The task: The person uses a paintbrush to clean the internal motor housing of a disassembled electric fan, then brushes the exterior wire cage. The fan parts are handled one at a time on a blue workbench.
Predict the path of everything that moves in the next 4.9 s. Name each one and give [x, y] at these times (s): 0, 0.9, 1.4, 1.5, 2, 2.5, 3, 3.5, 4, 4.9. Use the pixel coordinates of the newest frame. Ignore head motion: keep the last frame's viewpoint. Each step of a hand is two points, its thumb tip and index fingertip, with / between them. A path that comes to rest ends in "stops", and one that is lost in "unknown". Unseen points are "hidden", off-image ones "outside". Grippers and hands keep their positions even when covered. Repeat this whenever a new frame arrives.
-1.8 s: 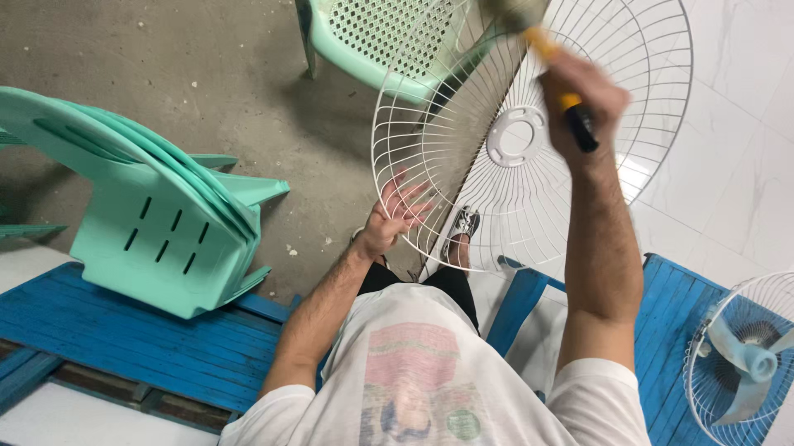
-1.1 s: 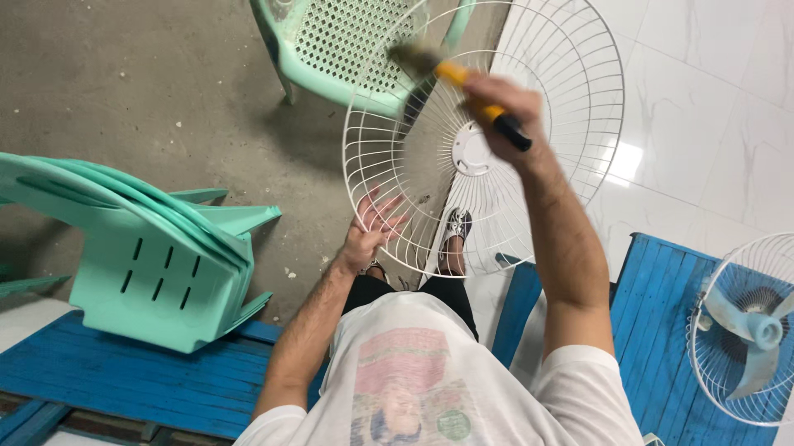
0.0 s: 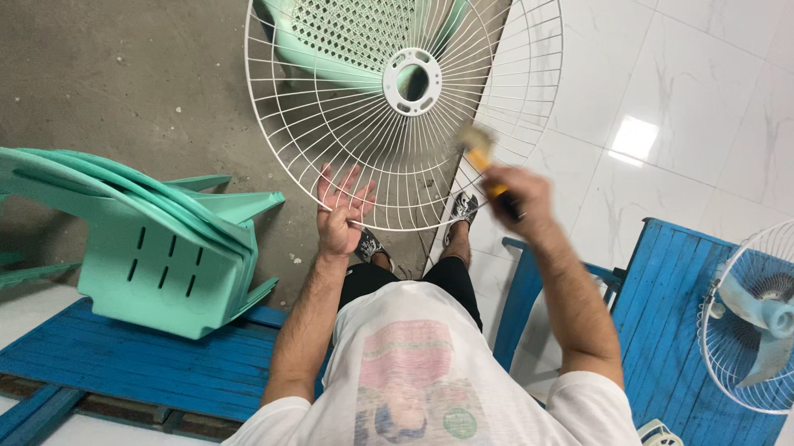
white wire fan guard: [411, 82] [412, 84] [430, 92] [442, 92] [453, 107] [462, 114] [471, 114] [477, 115] [482, 117] [475, 112]
yellow and black handled paintbrush: [486, 168] [517, 122] [528, 131] [487, 155] [491, 180] [475, 86] [448, 68] [454, 44] [428, 56] [558, 44]
left hand: [355, 213]/[329, 164] [359, 219]/[332, 169] [368, 222]/[345, 171] [372, 221]/[349, 169] [376, 222]/[358, 172] [376, 213]/[363, 166] [378, 216]/[369, 165] [383, 219]/[374, 167] [389, 218]/[381, 171] [381, 214]/[372, 165]
right hand: [487, 188]/[486, 176] [505, 142]/[512, 133] [505, 146]/[510, 141] [483, 169]/[487, 164] [493, 180]/[495, 172] [472, 128]/[472, 111] [447, 113]/[445, 102] [444, 78]/[444, 64] [437, 85]/[437, 71] [544, 79]/[543, 61]

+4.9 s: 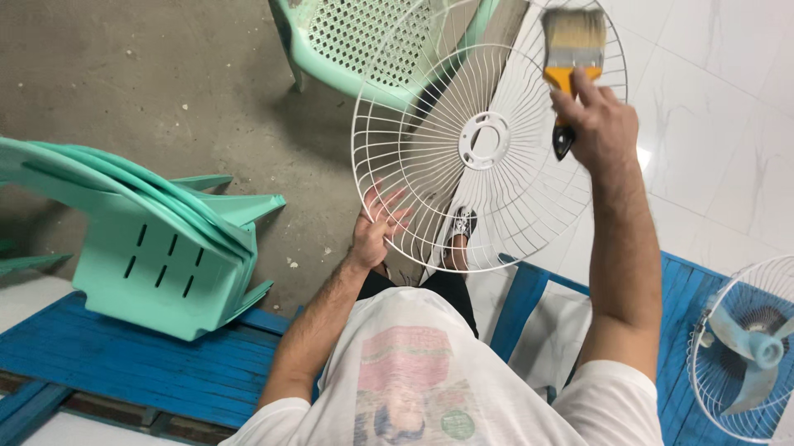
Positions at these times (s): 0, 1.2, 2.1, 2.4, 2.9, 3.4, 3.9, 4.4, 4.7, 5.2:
white wire fan guard: [486, 134] [445, 104] [474, 118] [461, 114] [456, 106] [469, 123] [491, 130] [494, 136] [485, 132] [439, 105]
yellow and black handled paintbrush: [571, 77] [531, 150] [506, 174] [485, 203] [467, 236] [535, 108] [533, 79] [549, 54] [564, 128] [527, 169]
left hand: [388, 227]/[381, 178] [377, 228]/[357, 177] [386, 232]/[369, 181] [384, 232]/[365, 179] [380, 229]/[361, 176] [387, 234]/[373, 184] [391, 233]/[382, 185] [392, 241]/[383, 188] [387, 237]/[377, 183] [369, 226]/[350, 173]
right hand: [556, 109]/[556, 92] [518, 164]/[525, 159] [490, 212]/[492, 203] [478, 234]/[478, 223] [479, 235]/[478, 220] [516, 127]/[524, 120] [512, 99]/[521, 92] [531, 78]/[543, 62] [547, 152]/[554, 140] [516, 178]/[524, 171]

